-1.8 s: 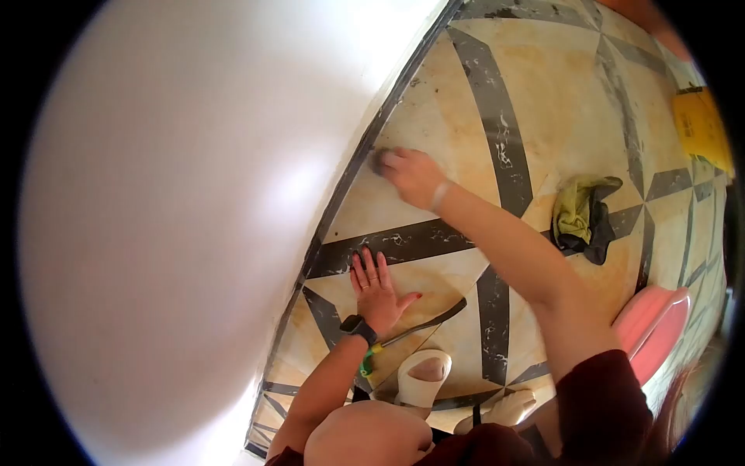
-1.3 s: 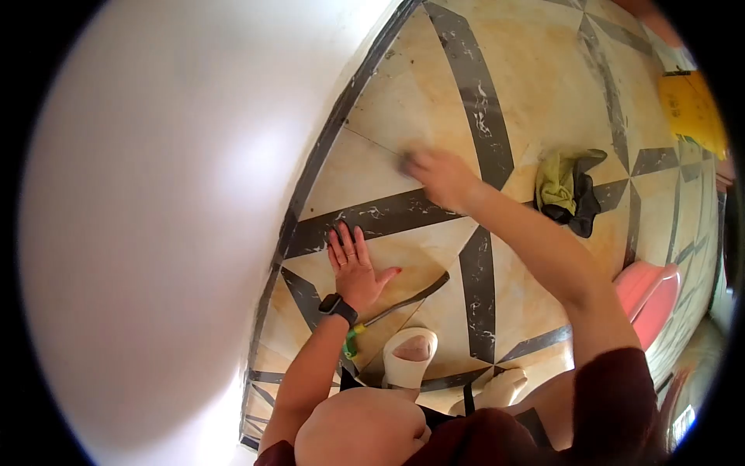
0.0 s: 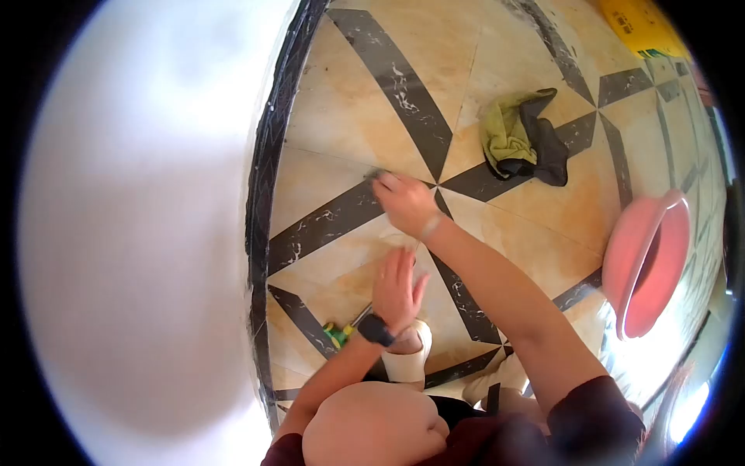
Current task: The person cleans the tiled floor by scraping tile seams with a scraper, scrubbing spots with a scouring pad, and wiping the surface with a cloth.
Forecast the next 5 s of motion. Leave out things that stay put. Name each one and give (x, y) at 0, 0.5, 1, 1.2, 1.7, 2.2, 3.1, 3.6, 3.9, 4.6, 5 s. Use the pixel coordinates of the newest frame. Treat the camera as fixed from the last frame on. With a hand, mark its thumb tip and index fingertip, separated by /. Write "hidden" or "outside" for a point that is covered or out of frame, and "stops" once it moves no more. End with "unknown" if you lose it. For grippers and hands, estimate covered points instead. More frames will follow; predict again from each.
steel wool scouring pad: (377, 178) (513, 274) (508, 282) (508, 282) (508, 282) (508, 282) (508, 282) (508, 282) (508, 282) (570, 302) (568, 298)
metal scraper with green and yellow handle: (359, 318) (341, 310) (401, 284) (392, 263) (398, 250) (570, 286) (562, 279) (562, 289) (562, 289) (568, 279) (567, 280)
black and olive green cloth: (523, 139) (523, 139) (523, 139) (523, 139) (523, 139) (527, 143) (394, 85) (375, 235) (358, 291) (444, 174) (533, 226)
left hand: (420, 274)/(409, 248) (349, 296)/(348, 296) (378, 229)/(396, 241) (368, 204)/(384, 224) (368, 193)/(387, 209) (531, 158)/(528, 141) (398, 106)/(382, 82) (367, 261)/(353, 239) (375, 318)/(367, 292) (429, 206)/(433, 186) (536, 240)/(555, 227)
right hand: (382, 199)/(378, 189) (505, 278)/(517, 264) (403, 289)/(402, 313) (393, 276)/(396, 298) (404, 260)/(405, 285) (567, 284)/(552, 297) (559, 277)/(550, 287) (559, 289)/(553, 299) (558, 289)/(555, 296) (551, 297)/(569, 297) (557, 300)/(566, 289)

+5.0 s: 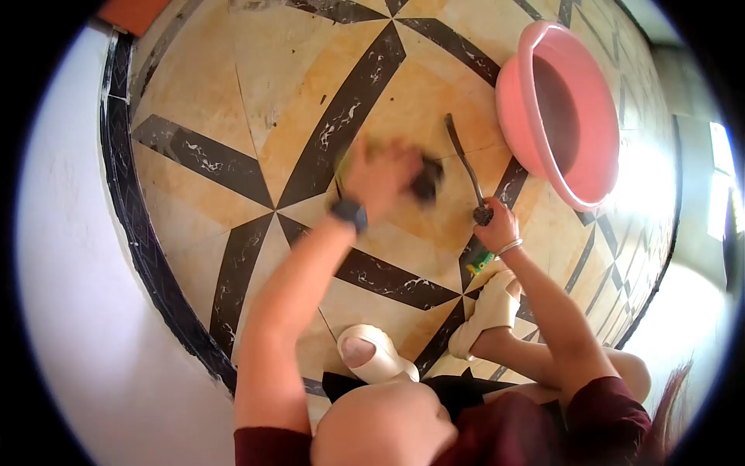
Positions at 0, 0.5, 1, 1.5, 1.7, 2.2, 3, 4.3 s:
steel wool scouring pad: (482, 216) (522, 241) (501, 218) (584, 205) (589, 168) (572, 66) (582, 165) (472, 84)
metal scraper with green and yellow handle: (478, 196) (510, 217) (420, 204) stops
black and olive green cloth: (396, 175) (347, 219) (274, 45) (468, 193) (491, 143) outside (512, 23) (448, 44)
pink plastic basin: (559, 114) (559, 114) (559, 114) (566, 107) (559, 80) (542, 15) outside outside
left hand: (405, 186)/(416, 159) (350, 224)/(359, 203) (278, 51)/(269, 36) (479, 210)/(494, 207) (495, 149)/(506, 140) outside (507, 21)/(509, 14) (467, 24)/(456, 35)
right hand: (480, 222)/(485, 204) (510, 261)/(511, 245) (484, 234)/(494, 227) (587, 186)/(580, 195) (594, 152)/(586, 156) (586, 56)/(579, 59) (591, 147)/(582, 151) (557, 113)/(555, 91)

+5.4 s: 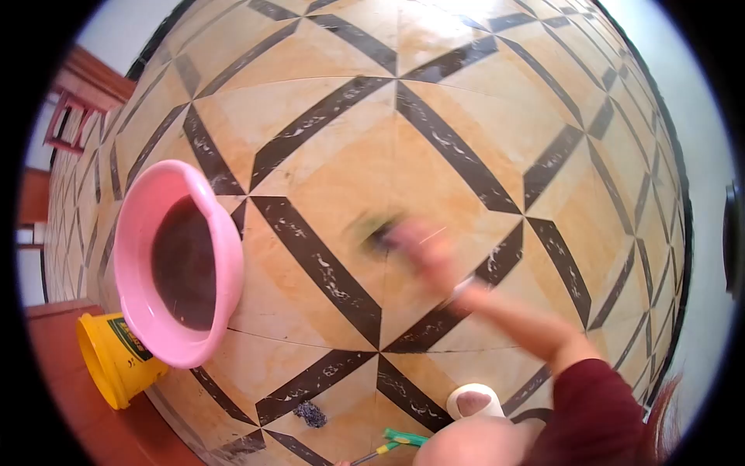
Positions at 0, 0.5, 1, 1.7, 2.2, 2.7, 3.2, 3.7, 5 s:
metal scraper with green and yellow handle: (367, 457) (351, 461) outside outside (347, 409) (523, 354) (520, 338) (504, 340) (471, 343)
black and olive green cloth: (382, 235) (338, 114) (300, 407) (338, 395) (341, 424) stops
left hand: outside/(351, 462) outside outside outside (336, 379)/(326, 383) (376, 401)/(369, 393) (358, 406)/(342, 396) stops
right hand: (405, 259)/(394, 237) (332, 133)/(329, 120) (312, 405)/(298, 401) (346, 411)/(333, 402) (358, 435)/(355, 425) (520, 358)/(533, 359) (513, 343)/(525, 340) (496, 339)/(511, 352) (458, 347)/(484, 349)

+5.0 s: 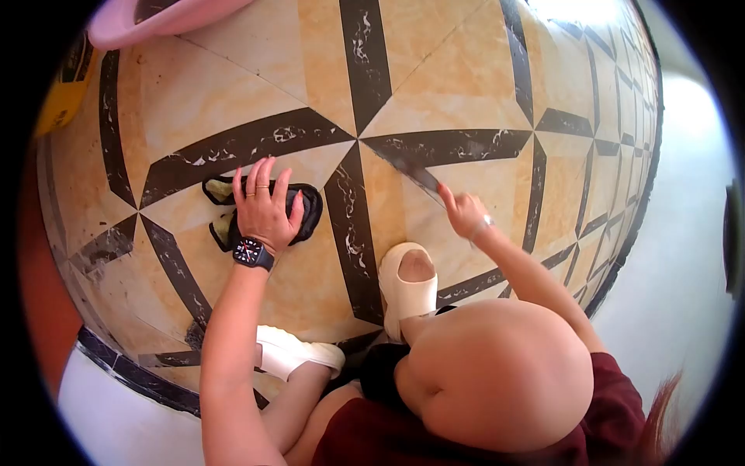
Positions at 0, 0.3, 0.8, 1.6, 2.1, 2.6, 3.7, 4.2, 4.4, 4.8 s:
metal scraper with green and yellow handle: (448, 196) (440, 190) (465, 196) (428, 165) (429, 165) (472, 197) (464, 197) (441, 187) (440, 189) (440, 183)
right hand: (442, 187)/(454, 213) (442, 188)/(455, 215) (450, 184)/(467, 206) (408, 157)/(424, 173) (417, 159)/(435, 179) (451, 184)/(467, 198) (451, 192)/(460, 199) (430, 184)/(442, 197) (429, 190)/(441, 200) (435, 186)/(446, 198)

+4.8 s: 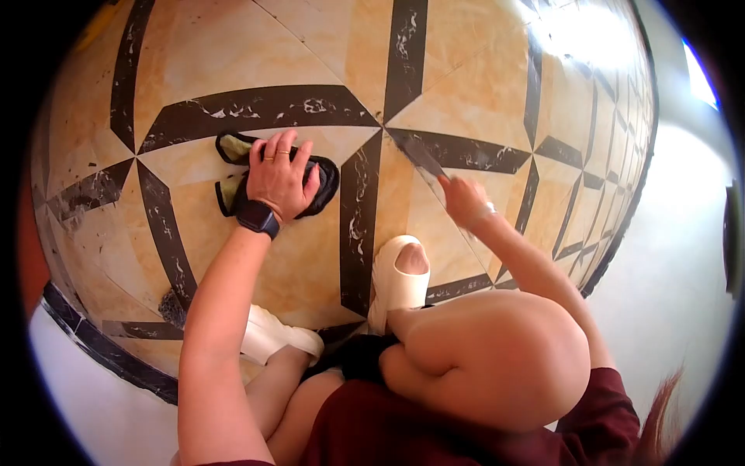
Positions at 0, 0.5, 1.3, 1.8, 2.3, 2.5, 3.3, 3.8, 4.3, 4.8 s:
metal scraper with green and yellow handle: (449, 184) (456, 194) (422, 146) outside outside outside (304, 220) (304, 220) (296, 217) (190, 216)
black and olive green cloth: (278, 179) (278, 179) (278, 179) (278, 179) (278, 179) (278, 179) (261, 161) (440, 180) (434, 187) (420, 153)
left hand: (314, 169)/(309, 144) (317, 168)/(307, 147) (316, 175)/(291, 142) (311, 207)/(287, 146) (305, 214)/(284, 148) (286, 205)/(284, 172) (245, 165)/(266, 139) (456, 170)/(443, 174) (348, 249)/(351, 234) (251, 258)/(254, 241)
right hand: (446, 185)/(453, 198) (450, 188)/(456, 205) (412, 133)/(421, 152) outside outside outside (325, 125)/(314, 118) (456, 202)/(479, 161) (433, 185)/(447, 169) (419, 177)/(431, 148)

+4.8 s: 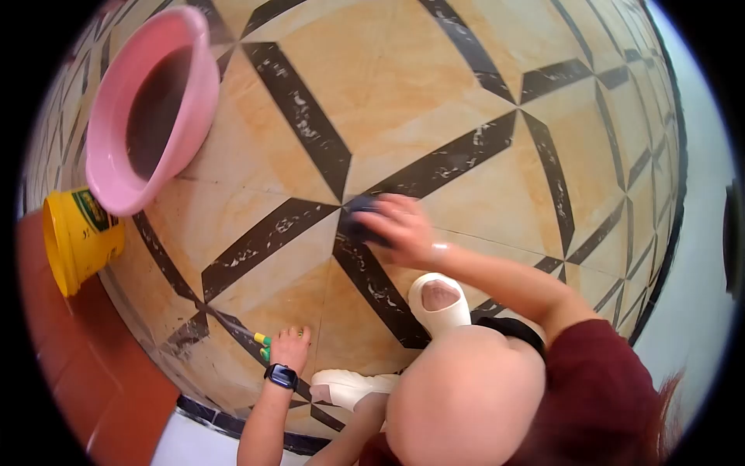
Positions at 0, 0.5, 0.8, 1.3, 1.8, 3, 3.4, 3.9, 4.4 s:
metal scraper with green and yellow handle: (250, 334) (245, 341) (240, 342) (224, 348) (168, 352) (245, 179) (251, 189) (226, 179) (184, 210)
black and olive green cloth: (367, 220) (308, 176) (209, 233) (285, 121) (231, 291) (218, 293) stops
pink plastic basin: (153, 110) (153, 110) (153, 110) (153, 110) (153, 110) (153, 110) (142, 106) (141, 99) (141, 99)
left hand: (306, 343)/(304, 330) (299, 350)/(299, 335) (296, 356)/(293, 346) (282, 365)/(274, 366) (176, 405)/(175, 399) (270, 184)/(234, 170) (105, 180)/(121, 162) (180, 201)/(167, 197) (224, 196)/(246, 202)
right hand: (382, 237)/(364, 217) (282, 195)/(272, 170) (214, 252)/(194, 247) (263, 123)/(253, 107) (240, 298)/(225, 286) (242, 162)/(249, 175) (273, 185)/(259, 176) (226, 177)/(220, 178) (229, 182)/(243, 187)

